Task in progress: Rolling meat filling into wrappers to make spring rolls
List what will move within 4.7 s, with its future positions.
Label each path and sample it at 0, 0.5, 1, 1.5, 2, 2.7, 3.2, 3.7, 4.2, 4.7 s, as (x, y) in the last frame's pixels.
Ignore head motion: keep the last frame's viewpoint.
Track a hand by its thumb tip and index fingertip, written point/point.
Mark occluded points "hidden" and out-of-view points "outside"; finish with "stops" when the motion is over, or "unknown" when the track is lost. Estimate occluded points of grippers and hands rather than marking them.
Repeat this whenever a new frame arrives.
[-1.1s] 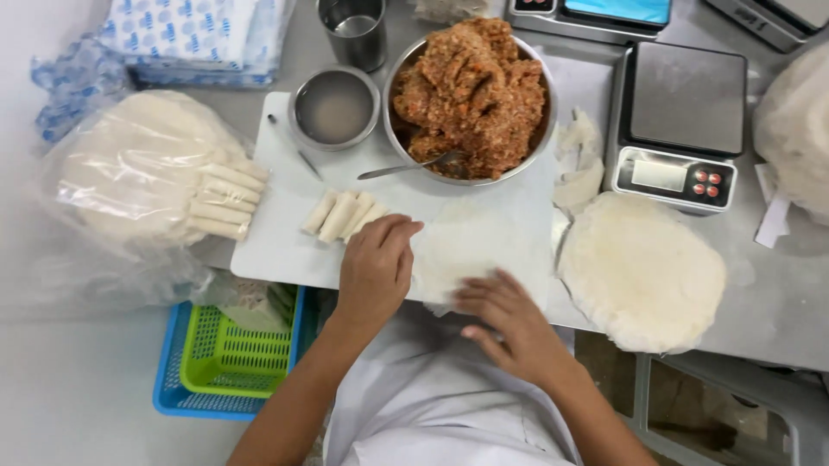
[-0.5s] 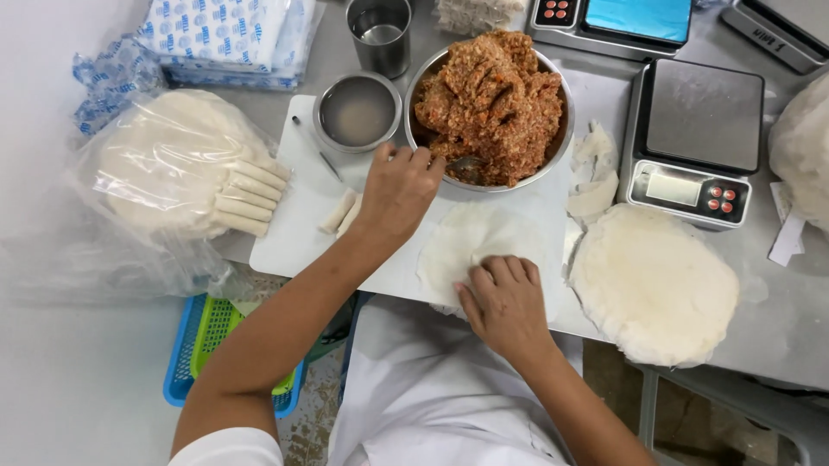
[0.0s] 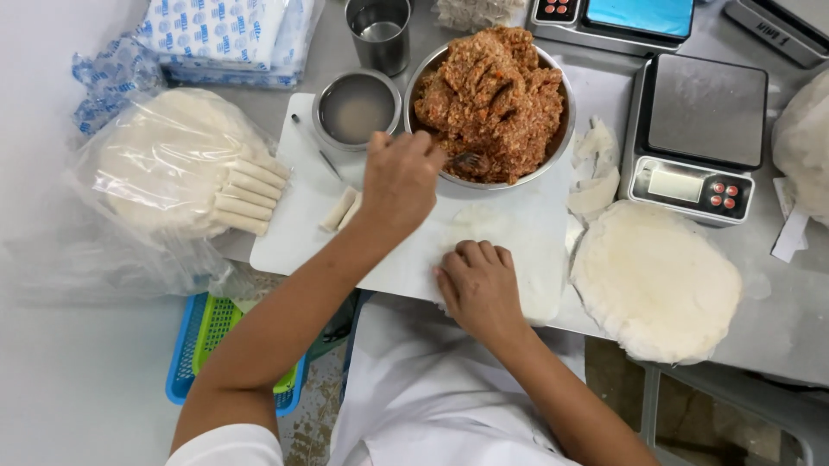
metal fork: (443, 159) (443, 166) (435, 187) (411, 187) (423, 273) (415, 271) (444, 168) (435, 169) stops
thin white spring roll wrapper: (490, 249) (486, 264) (484, 265) (470, 260) (471, 257) (471, 257) (471, 257) (471, 260) (473, 242) (473, 238)
small portion of meat filling: hidden hidden (489, 187) (465, 178) (470, 283) (469, 279) (465, 280) (465, 280) (468, 260) hidden
left hand: (429, 162)/(436, 163) (431, 172)/(440, 171) (417, 190)/(432, 187) (389, 192)/(406, 186) (398, 275)/(419, 280) (381, 276)/(403, 278) (443, 188)/(451, 180) (433, 322)/(434, 279) (436, 248)/(434, 237) (457, 259)/(456, 246)
right hand: (439, 269)/(447, 266) (533, 276)/(546, 278) (537, 288)/(540, 287) (468, 232)/(447, 216) (485, 304)/(514, 259) (463, 306)/(494, 252) (476, 327)/(487, 273) (491, 326)/(490, 305) (520, 258)/(519, 244) (481, 259)/(479, 257)

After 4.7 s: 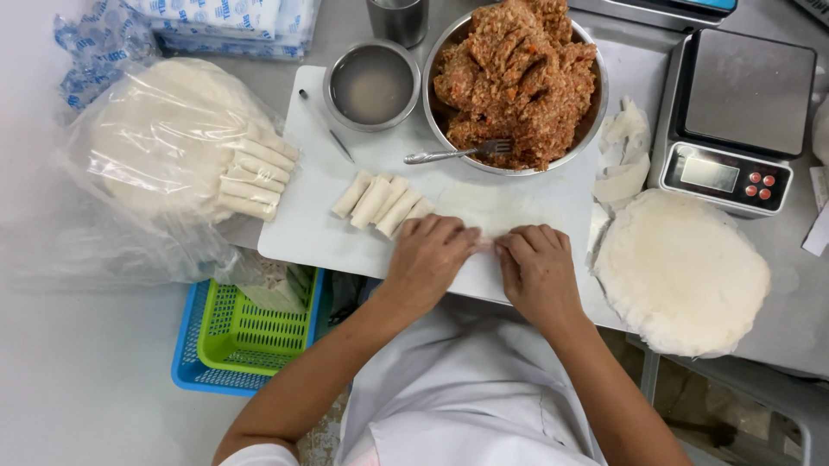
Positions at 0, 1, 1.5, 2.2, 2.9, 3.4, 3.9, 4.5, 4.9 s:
thin white spring roll wrapper: (492, 225) (496, 216) (496, 221) (508, 242) (507, 244) (513, 246) (511, 239) (515, 229) (520, 231)
left hand: (477, 247)/(476, 234) (474, 257)/(483, 250) (466, 171)/(476, 174) (365, 110)/(377, 109) (480, 218)/(511, 196) (499, 217)/(529, 202) (501, 266)/(507, 257) (507, 243)/(505, 241) (516, 233)/(513, 233)
right hand: (500, 247)/(499, 245) (493, 255)/(490, 246) (505, 255)/(488, 233) (522, 291)/(507, 279) (511, 292)/(506, 284) (499, 292)/(502, 274) (524, 270)/(520, 261) (525, 247)/(525, 244) (530, 232)/(530, 234)

